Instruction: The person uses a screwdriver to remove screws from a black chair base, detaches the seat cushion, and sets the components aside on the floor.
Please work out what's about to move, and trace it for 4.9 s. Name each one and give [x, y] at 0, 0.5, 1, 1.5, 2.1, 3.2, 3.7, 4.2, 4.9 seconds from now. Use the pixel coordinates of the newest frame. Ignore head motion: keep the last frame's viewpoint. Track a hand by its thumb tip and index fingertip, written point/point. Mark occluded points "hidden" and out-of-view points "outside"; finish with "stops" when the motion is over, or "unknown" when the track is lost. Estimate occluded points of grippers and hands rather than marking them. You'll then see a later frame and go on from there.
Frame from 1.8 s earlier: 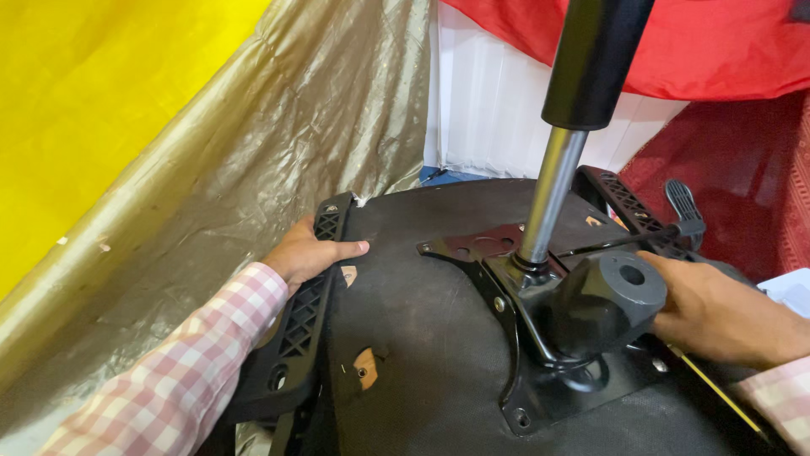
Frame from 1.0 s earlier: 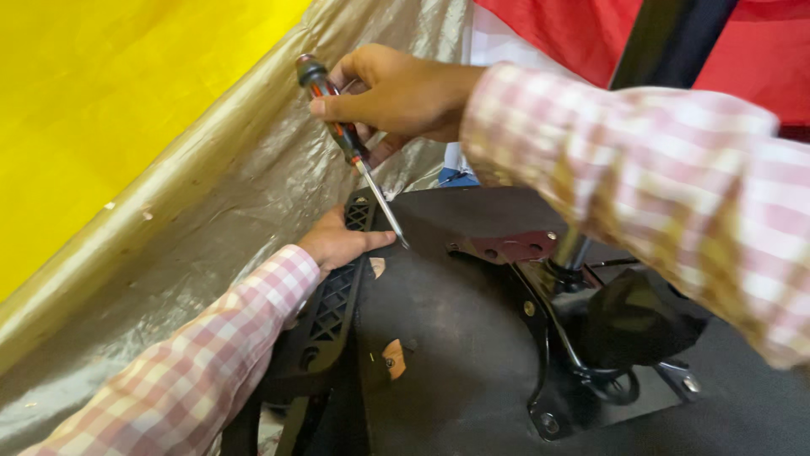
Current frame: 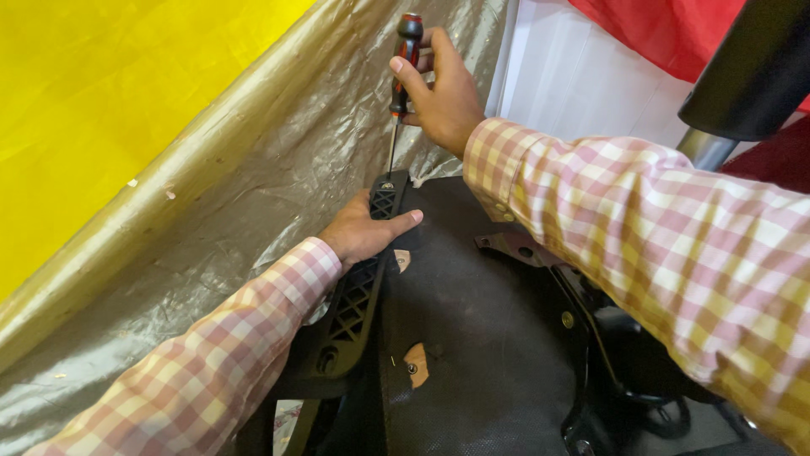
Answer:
red and black screwdriver: [400, 94] [401, 96] [401, 96] [400, 101] [403, 105] [383, 105] [392, 110] [396, 104] [419, 106]
long silver screw: [386, 186] [386, 186] [386, 186] [386, 186] [386, 186] [384, 189] [390, 189] [393, 185] [369, 185]
left hand: [417, 216]/[389, 206] [417, 219]/[391, 206] [418, 219]/[391, 207] [411, 222]/[390, 196] [409, 231]/[398, 197] [382, 184]/[386, 179] [391, 192]/[381, 185] [382, 185]/[380, 182] [407, 210]/[401, 224]
right hand: [393, 65]/[406, 53] [394, 68]/[405, 55] [394, 68]/[405, 53] [397, 80]/[412, 21] [397, 82]/[408, 24] [377, 79]/[375, 26] [378, 63]/[387, 30] [392, 71]/[405, 32] [419, 60]/[438, 37]

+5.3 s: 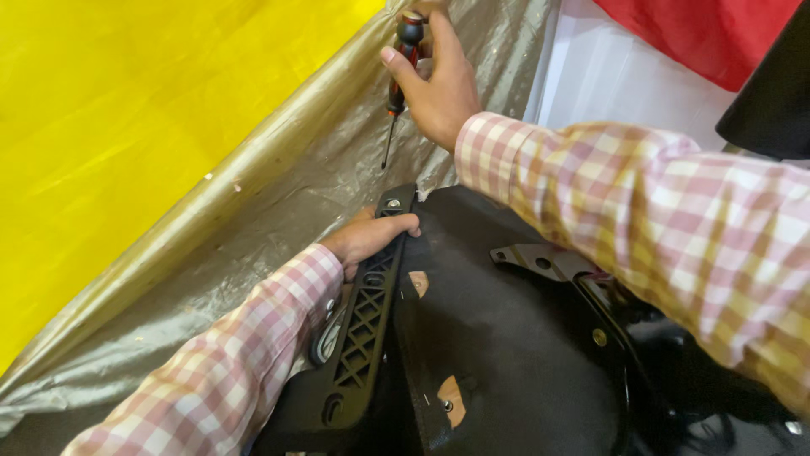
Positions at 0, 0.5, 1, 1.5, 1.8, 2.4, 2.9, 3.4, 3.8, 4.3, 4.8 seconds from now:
red and black screwdriver: [397, 92] [391, 99] [400, 101] [409, 101] [403, 109] [391, 119] [396, 116] [408, 104] [449, 214] hidden hidden
black plastic lattice armrest: [364, 310] [354, 310] [349, 307] [350, 302] [356, 302] [362, 309] [360, 308] [360, 302] [360, 302] [359, 301] [365, 305]
left hand: [415, 227]/[410, 229] [403, 226]/[382, 210] [400, 222]/[383, 198] [402, 218]/[387, 196] [404, 218]/[384, 181] [417, 215]/[409, 186] [400, 198]/[407, 189] [385, 202]/[382, 194] [379, 198]/[387, 185] [386, 304]/[395, 288] [390, 361]/[348, 364]
right hand: [386, 50]/[409, 10] [383, 63]/[402, 23] [393, 54]/[418, 18] [402, 59]/[422, 25] [392, 66]/[411, 27] [379, 93]/[390, 34] [387, 92]/[397, 29] [405, 63]/[428, 11] [380, 202]/[406, 213] [384, 206]/[412, 211] [407, 187]/[410, 182]

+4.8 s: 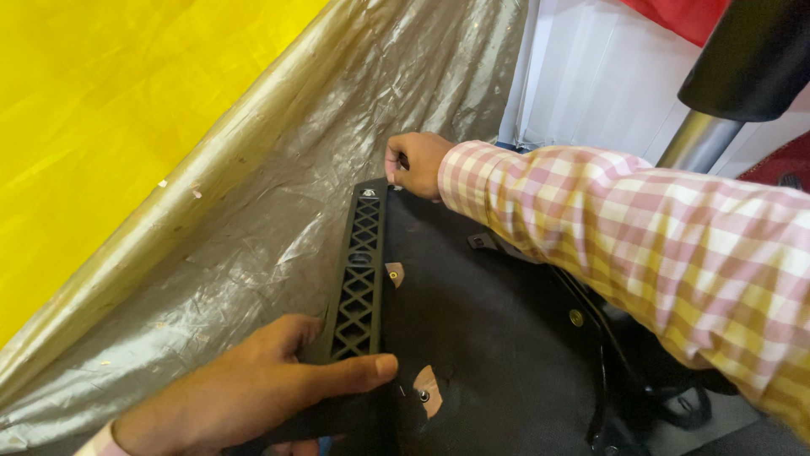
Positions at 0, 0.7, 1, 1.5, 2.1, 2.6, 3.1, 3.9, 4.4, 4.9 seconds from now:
black plastic lattice armrest: [353, 304] [367, 300] [370, 306] [354, 302] [352, 302] [354, 302] [354, 302] [352, 302] [352, 309] [351, 316]
left hand: [380, 361]/[339, 364] [404, 353]/[360, 369] [408, 359]/[365, 390] [385, 320]/[374, 348] [386, 318]/[363, 355] [391, 319]/[365, 362] [387, 320]/[362, 357] [390, 320]/[366, 356] [373, 255]/[337, 285] [396, 255]/[327, 239]
right hand: [393, 180]/[397, 175] [372, 194]/[374, 183] [371, 193]/[387, 183] [375, 193]/[378, 186] [367, 194]/[382, 185] [373, 194]/[369, 188] [373, 194]/[374, 187] [367, 193]/[370, 186] [375, 192]/[372, 187] [373, 189]/[372, 181]

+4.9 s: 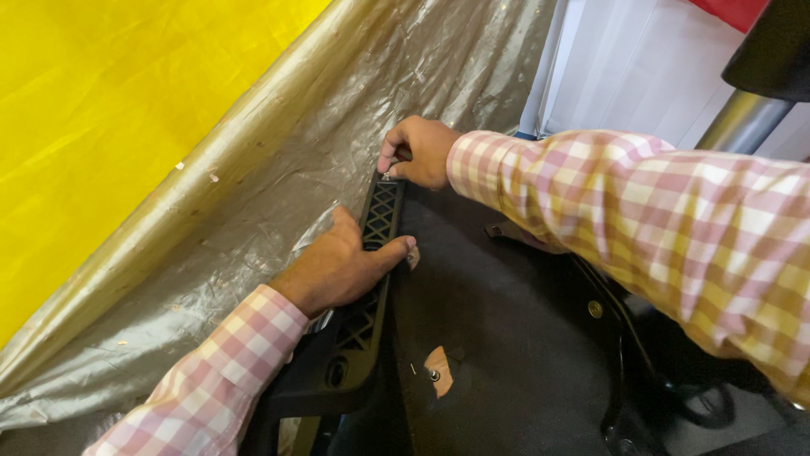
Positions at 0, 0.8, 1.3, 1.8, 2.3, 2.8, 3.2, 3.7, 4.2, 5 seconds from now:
left hand: [410, 244]/[340, 226] [411, 246]/[339, 227] [400, 225]/[349, 233] [399, 227]/[347, 233] [402, 229]/[348, 239] [400, 228]/[349, 234] [404, 228]/[345, 236] [413, 270]/[417, 280] [412, 273]/[418, 275] [409, 274]/[413, 271]

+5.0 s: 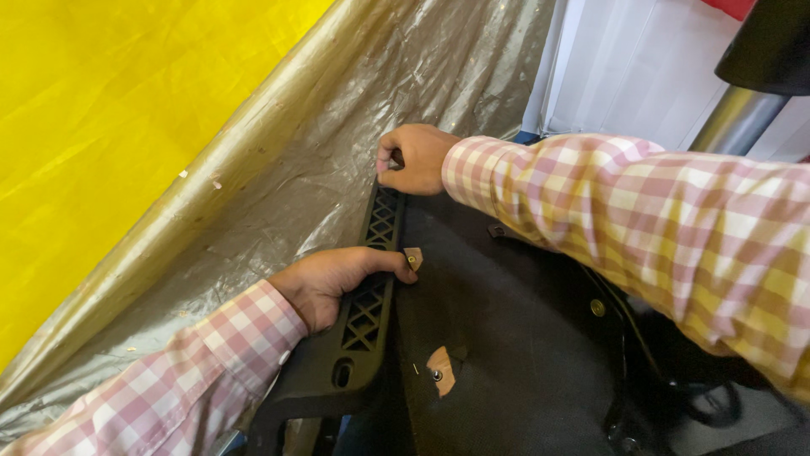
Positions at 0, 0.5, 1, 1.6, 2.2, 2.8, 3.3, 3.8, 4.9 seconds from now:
red and black screwdriver: hidden hidden hidden hidden hidden [628, 436] [581, 339] [608, 340] [617, 372]
black plastic lattice armrest: [366, 301] [368, 302] [366, 304] [363, 308] [465, 283] [465, 358] [465, 424] stops
long silver screw: [381, 179] [388, 178] [374, 156] [440, 220] [515, 246] [531, 261] [558, 229] [580, 264] outside
black chair seat with gas lift: [604, 329] [604, 329] [604, 329] [604, 329] [656, 334] [665, 318] [664, 315] [663, 323] [639, 301]
left hand: [412, 274]/[416, 272] [413, 275]/[415, 270] [414, 275]/[413, 279] [404, 274]/[387, 217] [463, 249]/[432, 189] [563, 175]/[558, 176] [540, 175]/[554, 192] [673, 178]/[655, 192] [696, 215]/[662, 211]
right hand: [387, 184]/[390, 174] [398, 177]/[384, 170] [374, 146]/[381, 138] [428, 193]/[435, 193] [526, 227]/[526, 248] [550, 245]/[540, 261] [575, 224]/[558, 235] [608, 255]/[591, 276] outside

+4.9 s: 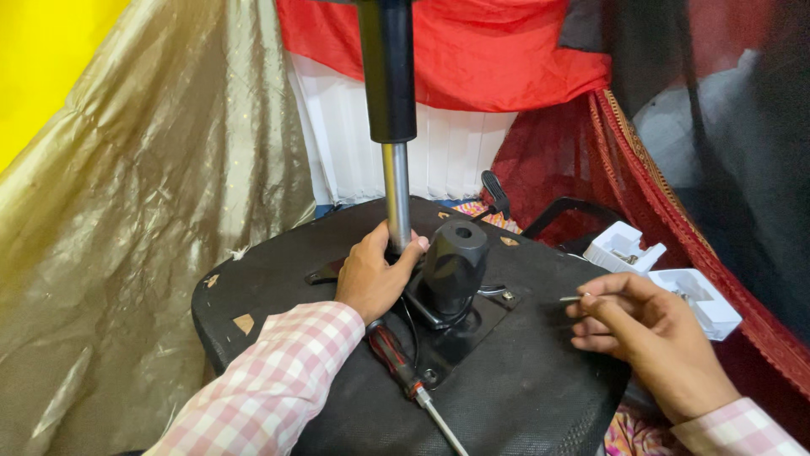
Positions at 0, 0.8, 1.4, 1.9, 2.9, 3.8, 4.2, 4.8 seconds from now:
red and black screwdriver: [411, 384] [411, 384] [426, 392] [577, 259] [575, 154] [429, 208] [429, 215] [438, 218]
black chair seat with gas lift: [418, 317] [420, 323] [419, 322] [405, 327] [389, 321] [388, 314] [386, 314] [382, 335]
left hand: [425, 241]/[412, 243] [423, 242]/[410, 240] [421, 253]/[406, 244] [415, 257]/[403, 241] [344, 246]/[353, 228] [348, 254]/[348, 226] [343, 247]/[339, 216] [440, 261]/[429, 203]
right hand: [598, 299]/[585, 296] [651, 269]/[663, 246] [442, 422]/[476, 434] [593, 266]/[591, 291] [557, 183]/[534, 196] [434, 261]/[429, 256] [432, 270]/[430, 265] [440, 274]/[436, 274]

